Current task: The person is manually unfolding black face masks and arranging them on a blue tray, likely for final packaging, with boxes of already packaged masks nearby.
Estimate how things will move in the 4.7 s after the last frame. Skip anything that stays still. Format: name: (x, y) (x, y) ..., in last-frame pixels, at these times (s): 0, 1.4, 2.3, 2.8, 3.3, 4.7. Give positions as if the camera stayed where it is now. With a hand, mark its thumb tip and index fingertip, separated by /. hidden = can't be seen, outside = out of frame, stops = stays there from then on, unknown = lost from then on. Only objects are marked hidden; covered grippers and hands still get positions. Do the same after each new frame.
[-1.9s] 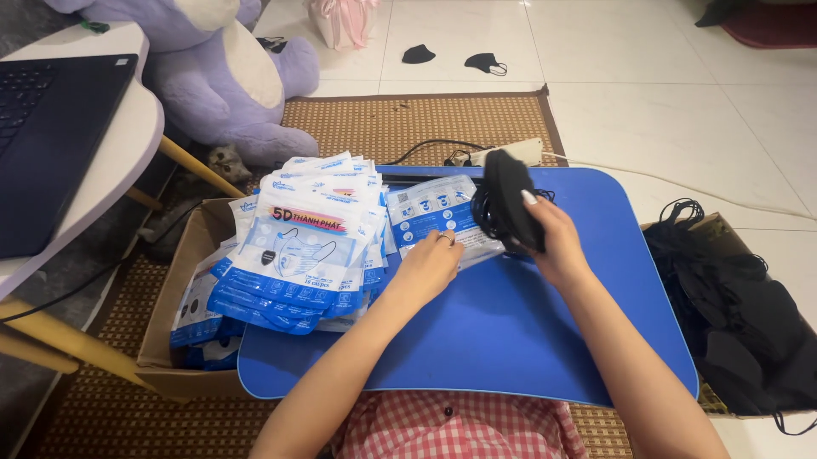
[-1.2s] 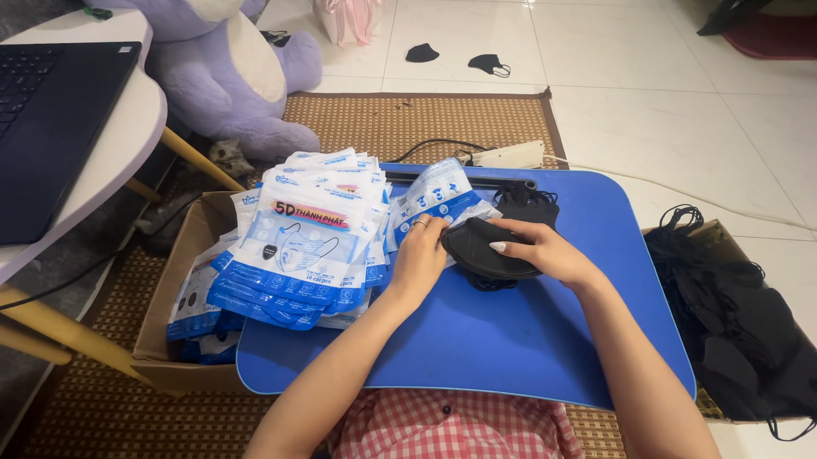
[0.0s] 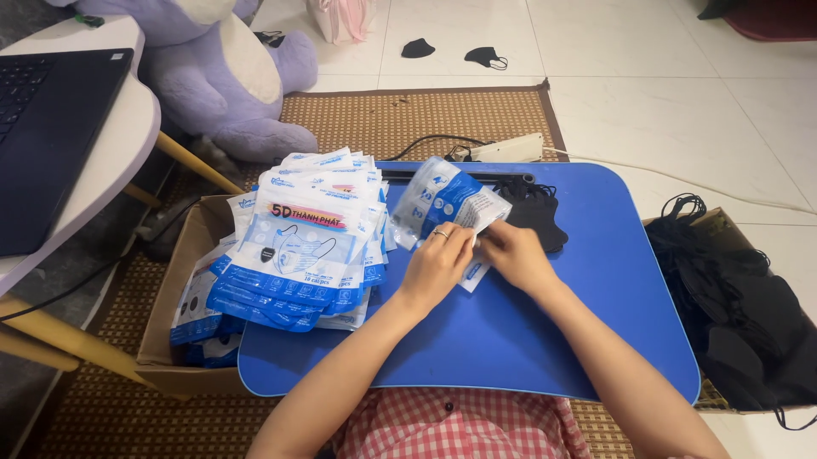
blue and white plastic mask pouch: (447, 210) (447, 200) (342, 149) (190, 267) (209, 284) (209, 284)
stack of folded black masks: (535, 214) (535, 214) (535, 214) (535, 214) (533, 226) (512, 208)
left hand: (470, 237)/(471, 238) (441, 208)/(432, 197) (361, 198)/(339, 177) (207, 292)/(167, 289) (178, 246)/(151, 244) (457, 235)/(467, 228)
right hand: (479, 246)/(478, 235) (498, 216)/(509, 188) (512, 203)/(493, 203) (536, 194)/(521, 186) (534, 262)/(540, 204) (513, 241)/(508, 215)

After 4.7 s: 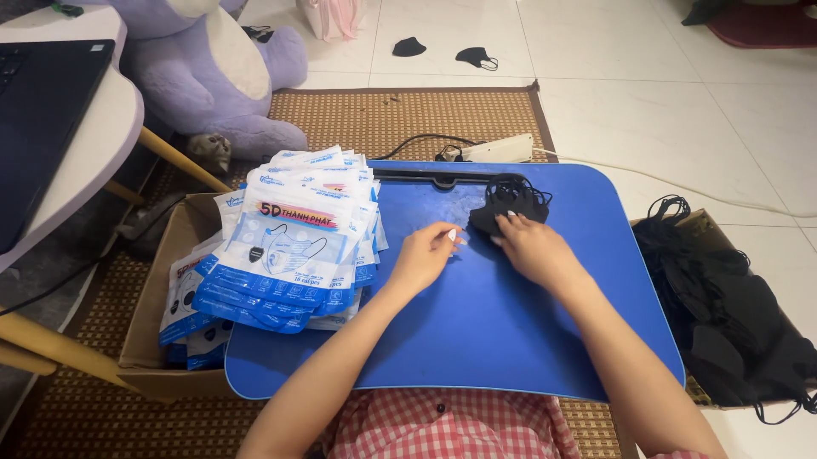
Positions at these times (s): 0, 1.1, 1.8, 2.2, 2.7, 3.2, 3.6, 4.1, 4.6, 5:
stack of folded black masks: (507, 212) (461, 197) (447, 200) (455, 207) (432, 214) (434, 210) (446, 208) (455, 206) (467, 207) (464, 210)
few folded black masks: hidden (567, 180) (539, 165) (506, 174) hidden hidden hidden hidden hidden hidden
left hand: (451, 239)/(462, 231) (444, 210)/(446, 206) (438, 216)/(442, 211) (453, 226)/(454, 220) (432, 219)/(430, 217) (428, 220)/(426, 216) (432, 218)/(427, 214) (435, 217)/(427, 215) (441, 219)/(432, 216) (433, 224)/(439, 223)
right hand: (506, 244)/(502, 219) (588, 179)/(594, 167) (555, 179)/(551, 172) (517, 200)/(518, 188) (510, 205)/(503, 195) (641, 255)/(712, 238) (658, 290)/(697, 261) (661, 338)/(705, 301) (687, 342)/(718, 307) (783, 328)/(792, 324)

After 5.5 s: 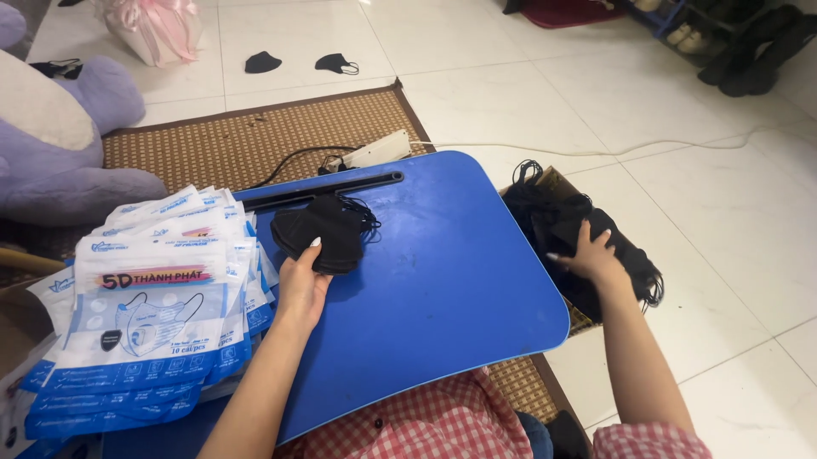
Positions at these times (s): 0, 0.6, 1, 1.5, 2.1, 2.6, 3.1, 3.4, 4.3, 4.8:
stack of folded black masks: (318, 232) (319, 234) (319, 232) (321, 233) (319, 232) (317, 234) (302, 233) (282, 226) (277, 205) (267, 207)
large bunch of loose black masks: hidden hidden hidden (579, 232) (569, 224) (596, 160) (432, 209) (409, 233) (416, 247) (416, 247)
small bunch of black masks: hidden hidden hidden hidden hidden hidden hidden hidden (551, 182) (580, 147)
left hand: (319, 240)/(311, 236) (320, 238)/(311, 236) (320, 238)/(312, 235) (320, 239)/(313, 236) (319, 238)/(313, 235) (311, 244)/(319, 239) (306, 237)/(293, 240) (290, 238)/(276, 241) (282, 230)/(280, 223) (270, 224)/(282, 222)
right hand: (553, 257)/(584, 222) (555, 257)/(573, 212) (539, 258)/(569, 210) (548, 246)/(567, 202) (588, 241)/(586, 197) (646, 202)/(650, 123) (455, 234)/(416, 193) (423, 261)/(389, 222) (564, 184)/(576, 179) (604, 146)/(604, 149)

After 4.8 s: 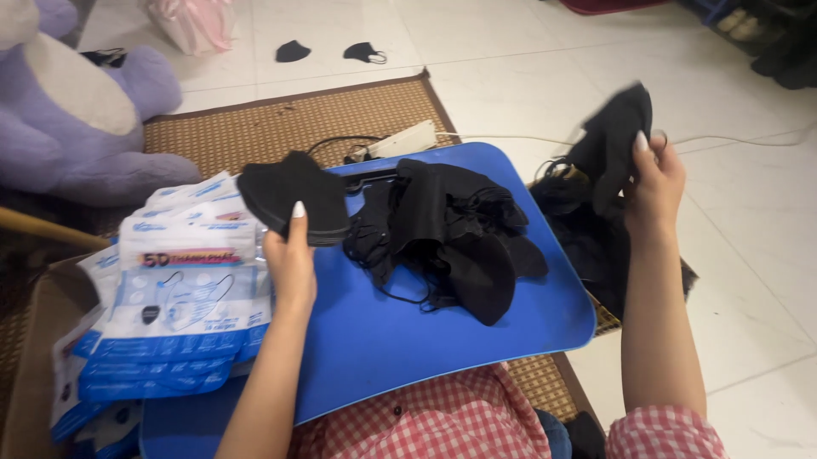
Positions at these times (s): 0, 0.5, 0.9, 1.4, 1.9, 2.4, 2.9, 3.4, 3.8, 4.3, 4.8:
stack of folded black masks: (294, 198) (301, 208) (292, 219) (288, 213) (306, 197) (307, 205) (284, 205) (338, 216) (301, 208) (273, 214) (310, 209)
small bunch of black masks: (613, 143) (327, 205) (348, 244) (339, 246) (351, 241) (349, 232) (339, 249) (343, 279) (341, 298) stops
single black mask: hidden hidden hidden hidden hidden hidden hidden hidden (363, 193) (380, 169) (317, 191)
left hand: (296, 214)/(307, 213) (308, 222)/(319, 211) (306, 217)/(311, 215) (302, 219)/(304, 220) (334, 225)/(334, 217) (326, 219)/(332, 238) (302, 218)/(312, 225) (348, 226)/(346, 236) (302, 218)/(304, 213) (260, 214)/(272, 212) (285, 214)/(302, 196)
right hand: (640, 143)/(639, 146) (332, 226)/(312, 215) (370, 218)/(359, 213) (352, 238)/(347, 206) (369, 218)/(362, 222) (383, 207)/(375, 199) (368, 245)/(359, 242) (359, 215)/(358, 179) (393, 181)/(396, 170) (434, 166)/(435, 157) (343, 242)/(316, 241)

